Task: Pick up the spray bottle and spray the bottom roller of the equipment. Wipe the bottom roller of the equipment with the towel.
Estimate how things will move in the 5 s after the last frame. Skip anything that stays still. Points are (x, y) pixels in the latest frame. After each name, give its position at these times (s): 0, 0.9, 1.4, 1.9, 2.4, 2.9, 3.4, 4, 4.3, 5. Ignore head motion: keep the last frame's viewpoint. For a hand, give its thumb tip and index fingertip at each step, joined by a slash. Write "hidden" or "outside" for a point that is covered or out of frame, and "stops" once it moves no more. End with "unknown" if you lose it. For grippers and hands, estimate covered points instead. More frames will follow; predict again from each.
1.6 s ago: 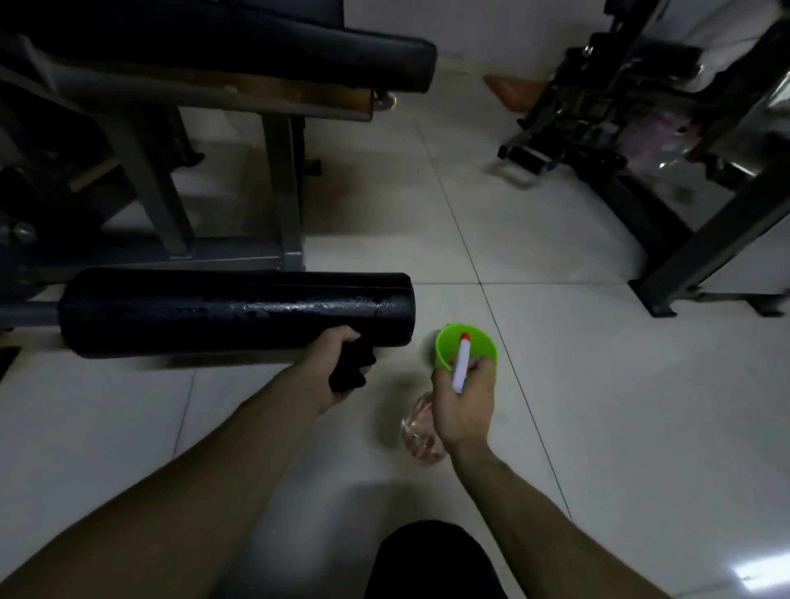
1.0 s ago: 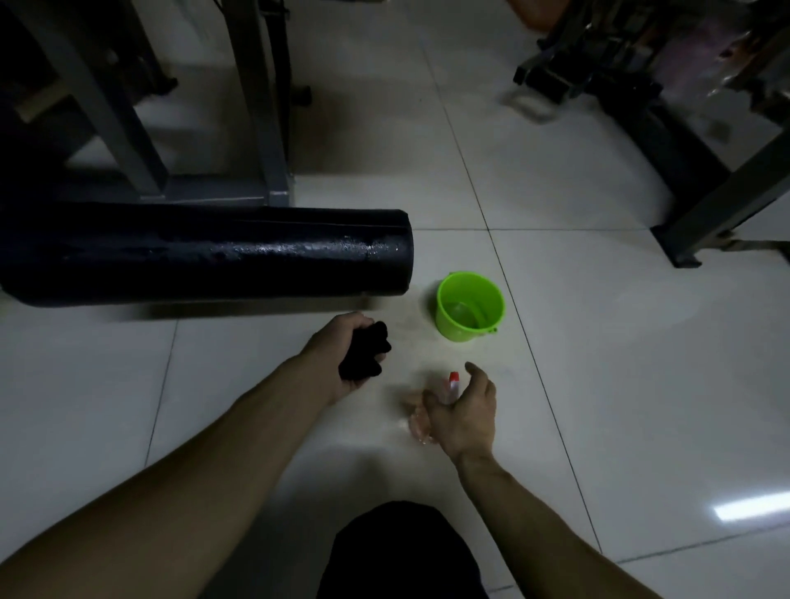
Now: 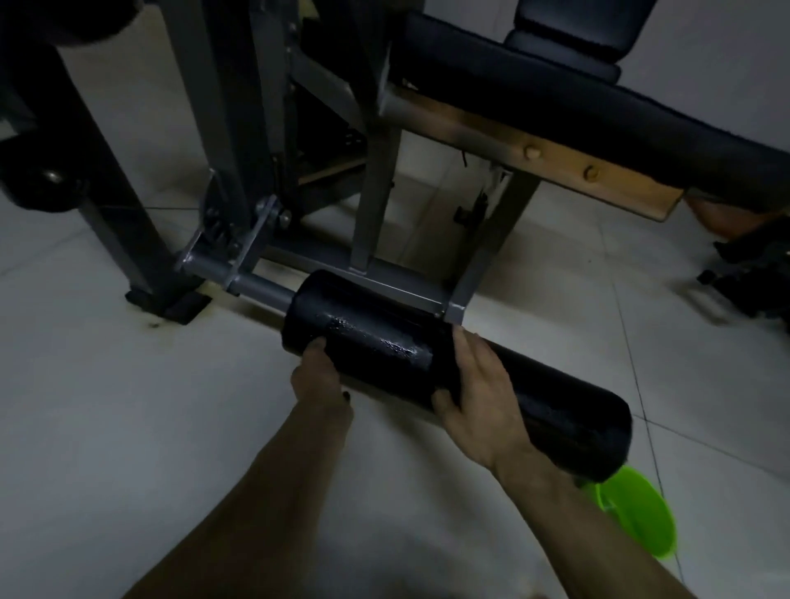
small black towel: (449, 368) (403, 341) (396, 358) (387, 345) (444, 361) (603, 425) (635, 455) (579, 434) (497, 389) (372, 339)
black padded roller: (451, 374) (453, 373) (451, 370) (452, 370) (442, 365) (434, 360) (433, 360) (433, 358) (446, 367) (452, 372)
left hand: (329, 338)/(327, 354) (301, 332)/(328, 346) (302, 329)/(333, 333) (367, 329)/(391, 347) (434, 341)/(431, 369) (427, 347)/(416, 380) (432, 340)/(415, 371) (436, 334)/(425, 363) (349, 316)/(371, 339) (301, 317)/(326, 325)
right hand: (439, 386)/(456, 328) (412, 351)/(384, 314) (399, 359)/(378, 333) (388, 339)/(377, 313) (454, 367)/(441, 330) (598, 450)/(602, 399) (629, 478)/(638, 436) (581, 458)/(575, 395) (498, 407)/(495, 354) (378, 358)/(362, 308)

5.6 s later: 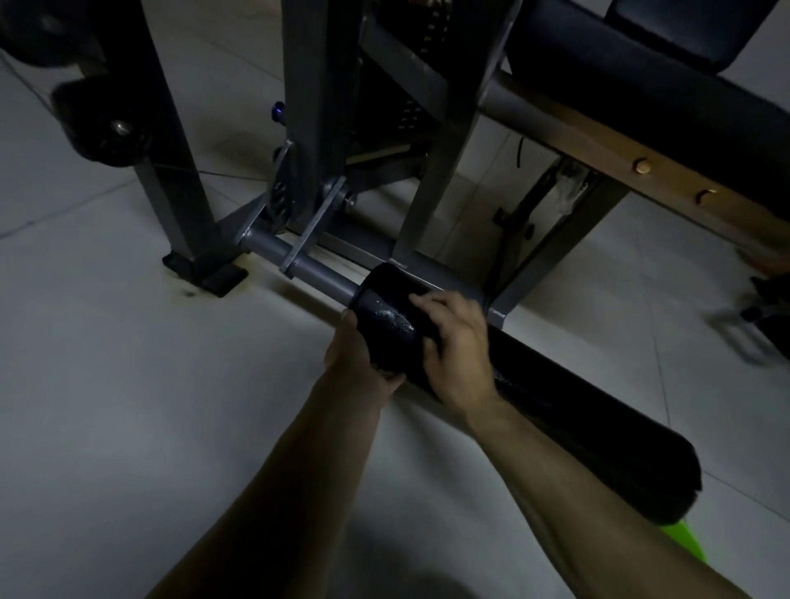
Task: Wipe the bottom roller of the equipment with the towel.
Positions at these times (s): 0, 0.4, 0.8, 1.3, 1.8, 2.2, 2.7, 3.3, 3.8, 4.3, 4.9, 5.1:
small black towel: (430, 331) (462, 364) (413, 338) (614, 439) (687, 481) (603, 444) (565, 429) (531, 397) (508, 397) (496, 359) (570, 411) (644, 440)
black padded roller: (518, 390) (517, 388) (505, 385) (475, 369) (486, 377) (474, 371) (468, 366) (483, 370) (513, 387) (519, 390) (498, 376) (476, 363)
left hand: (358, 314)/(379, 329) (369, 310)/(387, 313) (384, 317)/(397, 329) (514, 365)/(491, 397) (531, 411)/(509, 406) (521, 442)/(538, 370) (505, 434)/(529, 367) (439, 398)/(465, 330) (375, 348)/(387, 279) (382, 334)/(386, 265) (451, 372)/(464, 305) (510, 414)/(531, 346)
right hand: (434, 349)/(415, 300) (472, 366)/(443, 334) (405, 333)/(404, 306) (609, 466)/(608, 405) (679, 505)/(685, 446) (604, 462)/(595, 409) (561, 455)/(569, 394) (528, 419)/(539, 367) (509, 420)/(506, 360) (498, 376)/(491, 330) (569, 433)/(561, 377) (639, 467)/(640, 420)

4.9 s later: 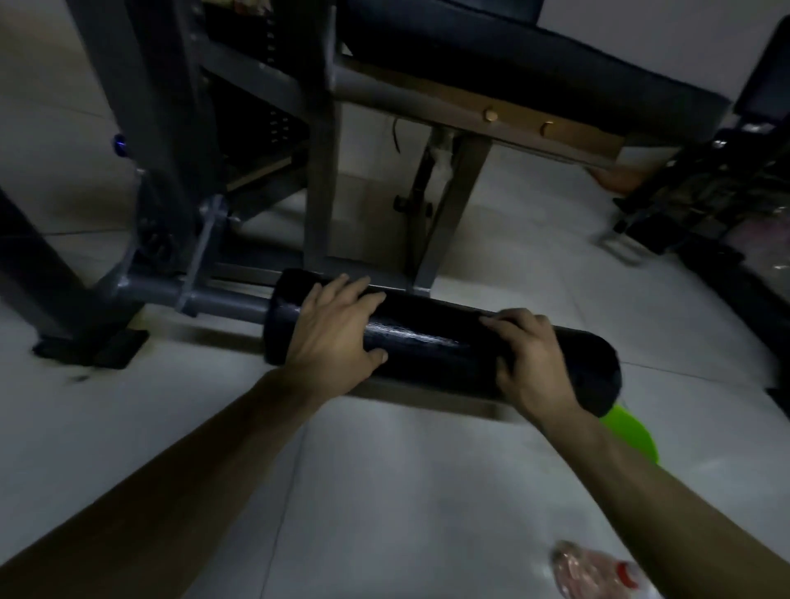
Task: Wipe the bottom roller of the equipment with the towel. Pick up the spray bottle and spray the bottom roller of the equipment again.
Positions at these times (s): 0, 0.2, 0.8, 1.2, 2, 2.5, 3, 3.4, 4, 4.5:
pink spray bottle with white and red nozzle: (597, 574) (597, 574) (597, 574) (597, 574) (610, 570) (544, 529) (441, 530) (306, 528) (392, 543) (374, 546)
small black towel: (506, 348) (571, 351) (594, 361) (656, 390) (712, 571) (674, 454) (617, 448) (475, 418) (506, 459) (419, 343)
black padded roller: (439, 343) (418, 340) (414, 342) (411, 340) (445, 346) stops
left hand: (390, 351)/(382, 284) (456, 370)/(454, 302) (485, 389)/(496, 315) (539, 392)/(545, 343) (637, 552)/(625, 512) (637, 467)/(601, 442) (520, 456)/(487, 469) (354, 432)/(328, 461) (416, 532)/(395, 527) (314, 372)/(313, 349)
right hand: (511, 368)/(489, 321) (575, 374)/(563, 334) (592, 381)/(582, 340) (652, 404)/(641, 373) (714, 566)/(699, 541) (682, 454)/(673, 425) (613, 428)/(607, 401) (467, 408)/(454, 380) (508, 455)/(491, 437) (415, 359)/(402, 319)

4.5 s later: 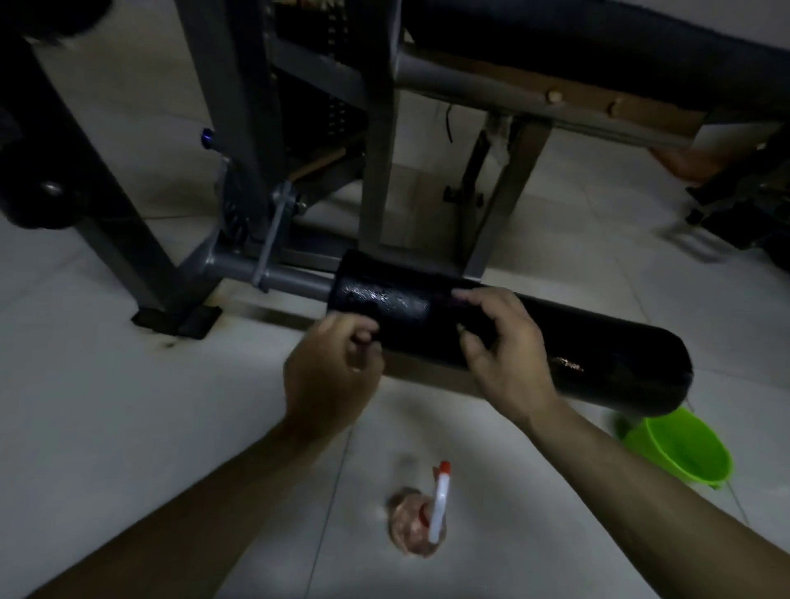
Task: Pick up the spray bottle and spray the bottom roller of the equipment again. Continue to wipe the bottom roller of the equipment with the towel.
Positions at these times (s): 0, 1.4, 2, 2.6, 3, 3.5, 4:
small black towel: (473, 321) (480, 323) (544, 330) (536, 327) (646, 342) (684, 359) (694, 371)
black padded roller: (506, 333) (501, 332) (486, 330) (482, 329) (472, 327) (462, 324) (458, 324)
left hand: (373, 343)/(372, 322) (433, 329)/(426, 264) (452, 352)/(442, 277) (509, 358)/(500, 285) (511, 361)/(497, 285) (523, 391)/(559, 314) (534, 381)/(564, 308)
right hand: (468, 337)/(457, 298) (491, 334)/(464, 303) (557, 351)/(534, 309) (533, 328)/(526, 296) (659, 367)/(642, 328) (693, 384)/(680, 343) (700, 399)/(690, 356)

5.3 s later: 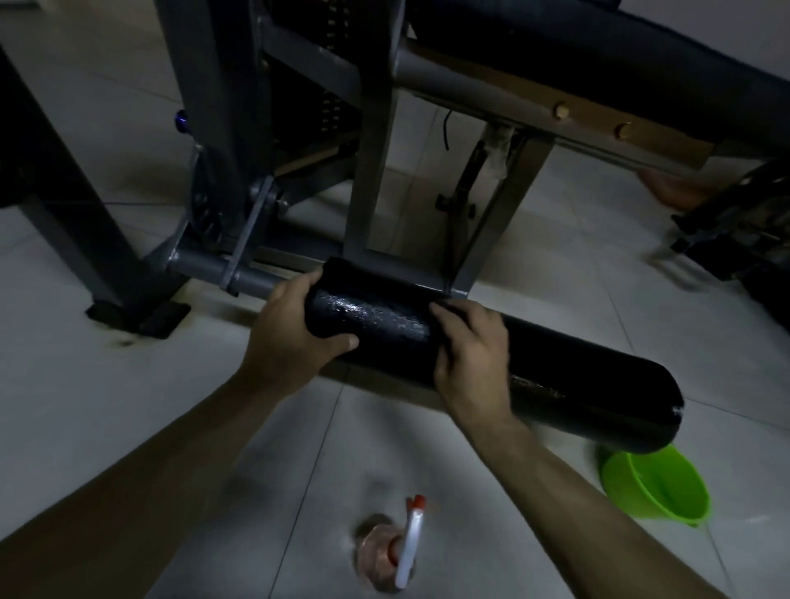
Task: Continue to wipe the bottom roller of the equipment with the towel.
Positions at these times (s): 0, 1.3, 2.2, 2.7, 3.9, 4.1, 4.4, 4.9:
small black towel: (442, 336) (350, 316) (649, 386) (683, 405) (591, 372) (461, 341) (571, 365) (387, 327)
black padded roller: (489, 357) (487, 355) (468, 349) (464, 347) (468, 351) (475, 354) (485, 353) (485, 355)
left hand: (351, 339)/(319, 267) (362, 333)/(328, 253) (534, 420)/(553, 330) (541, 412)/(558, 330) (445, 389)/(438, 299) (456, 382)/(436, 303) (391, 355)/(345, 262) (354, 348)/(314, 284)
right hand: (454, 351)/(438, 308) (355, 329)/(342, 299) (666, 416)/(648, 368) (685, 438)/(678, 388) (593, 401)/(587, 354) (463, 353)/(461, 322) (578, 392)/(566, 343) (394, 340)/(375, 301)

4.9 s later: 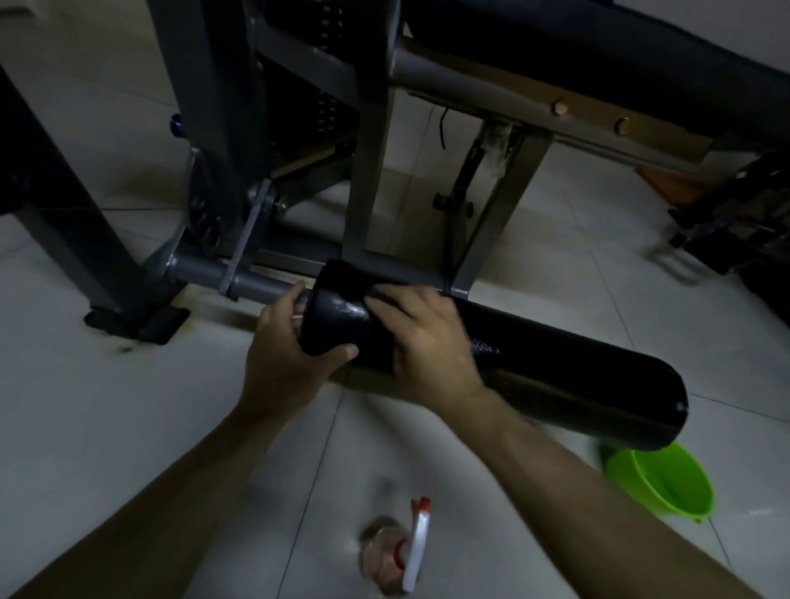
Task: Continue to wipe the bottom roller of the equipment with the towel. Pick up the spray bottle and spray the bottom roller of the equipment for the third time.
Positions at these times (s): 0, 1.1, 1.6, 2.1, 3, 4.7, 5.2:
pink spray bottle with white and red nozzle: (395, 556) (395, 556) (395, 556) (395, 556) (395, 556) (511, 551) (476, 569)
small black towel: (390, 329) (414, 327) (662, 391) (617, 378) (465, 505) (781, 579) (633, 554)
black padded roller: (489, 354) (498, 354) (507, 356) (521, 360) (522, 391) stops
left hand: (357, 350)/(315, 287) (400, 347)/(377, 271) (531, 428)/(548, 340) (525, 408)/(551, 328) (392, 546)/(399, 459) (610, 495)/(577, 494) outside/(513, 538)
right hand: (397, 341)/(377, 302) (426, 333)/(404, 300) (680, 422)/(658, 367) (631, 403)/(611, 356) (473, 519)/(453, 483) (788, 570)/(774, 545) (642, 546)/(627, 516)

